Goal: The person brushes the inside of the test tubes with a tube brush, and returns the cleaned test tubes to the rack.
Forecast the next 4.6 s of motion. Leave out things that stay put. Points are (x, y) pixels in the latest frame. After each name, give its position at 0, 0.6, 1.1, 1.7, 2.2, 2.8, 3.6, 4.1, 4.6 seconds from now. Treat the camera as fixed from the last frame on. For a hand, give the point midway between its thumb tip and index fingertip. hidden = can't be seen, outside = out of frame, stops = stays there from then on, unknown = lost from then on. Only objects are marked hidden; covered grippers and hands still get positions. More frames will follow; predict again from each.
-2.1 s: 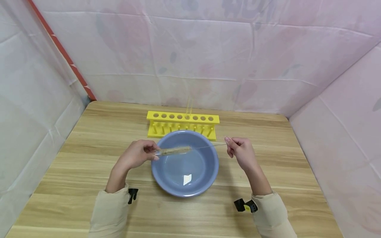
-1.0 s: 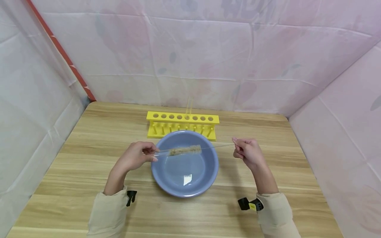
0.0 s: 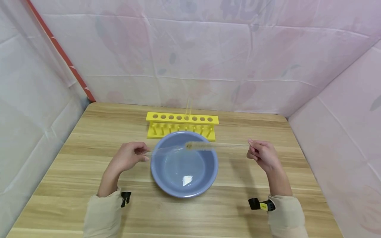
clear glass test tube: (157, 152) (158, 152) (158, 153) (158, 154) (160, 154) (158, 149) (159, 151) (166, 154) (171, 153)
wire-handled tube brush: (217, 145) (217, 147) (214, 150) (211, 151) (205, 151) (202, 147) (197, 149) (187, 152) (176, 152)
left hand: (154, 157) (154, 157) (156, 157) (157, 157) (162, 159) (163, 154) (167, 155) (175, 156) (180, 156)
right hand: (259, 148) (257, 150) (253, 151) (250, 150) (244, 150) (241, 148) (235, 148) (222, 151) (210, 150)

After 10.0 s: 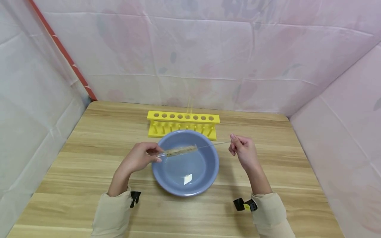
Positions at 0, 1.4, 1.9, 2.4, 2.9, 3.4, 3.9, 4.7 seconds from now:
wire-handled tube brush: (199, 147) (206, 147) (208, 146) (210, 146) (217, 144) (213, 147) (211, 148) (206, 150)
left hand: (166, 159) (160, 159) (159, 159) (157, 159) (151, 159) (154, 159) (156, 158) (159, 159)
right hand: (239, 143) (248, 144) (250, 143) (250, 144) (259, 144) (252, 146) (250, 148) (246, 146)

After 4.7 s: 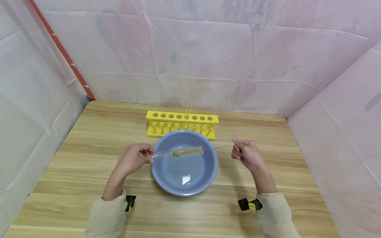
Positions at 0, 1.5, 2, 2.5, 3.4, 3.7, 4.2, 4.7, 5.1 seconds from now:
clear glass test tube: (159, 154) (171, 152) (173, 152) (173, 152) (173, 152) (173, 151) (171, 153) (169, 154) (167, 154)
wire-handled tube brush: (205, 149) (175, 152) (174, 151) (174, 151) (177, 151) (178, 150) (182, 151) (186, 152) (189, 151)
left hand: (157, 158) (176, 157) (178, 156) (177, 156) (176, 156) (177, 157) (176, 158) (173, 160) (170, 159)
right hand: (244, 146) (211, 151) (210, 149) (209, 151) (215, 149) (215, 149) (221, 148) (226, 149) (227, 149)

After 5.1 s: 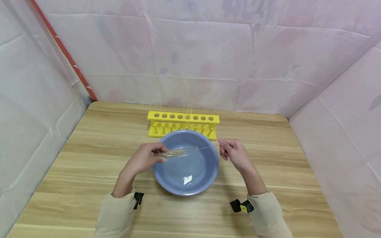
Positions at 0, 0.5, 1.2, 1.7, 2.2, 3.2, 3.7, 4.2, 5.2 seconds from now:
clear glass test tube: (168, 154) (165, 155) (164, 155) (163, 155) (162, 155) (161, 155) (159, 155) (153, 147) (142, 127)
wire-handled tube brush: (190, 151) (193, 151) (197, 150) (200, 150) (203, 149) (208, 149) (211, 149) (218, 146) (212, 154)
left hand: (171, 159) (169, 160) (166, 160) (166, 160) (165, 160) (162, 160) (159, 161) (151, 152) (148, 127)
right hand: (228, 148) (235, 148) (239, 148) (240, 147) (245, 146) (250, 147) (252, 148) (259, 148) (248, 156)

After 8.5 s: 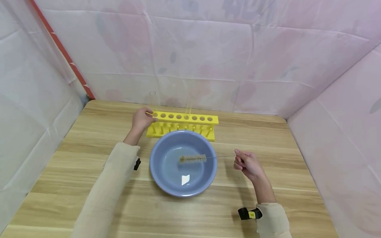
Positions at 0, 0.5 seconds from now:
left hand: (159, 116) (174, 117)

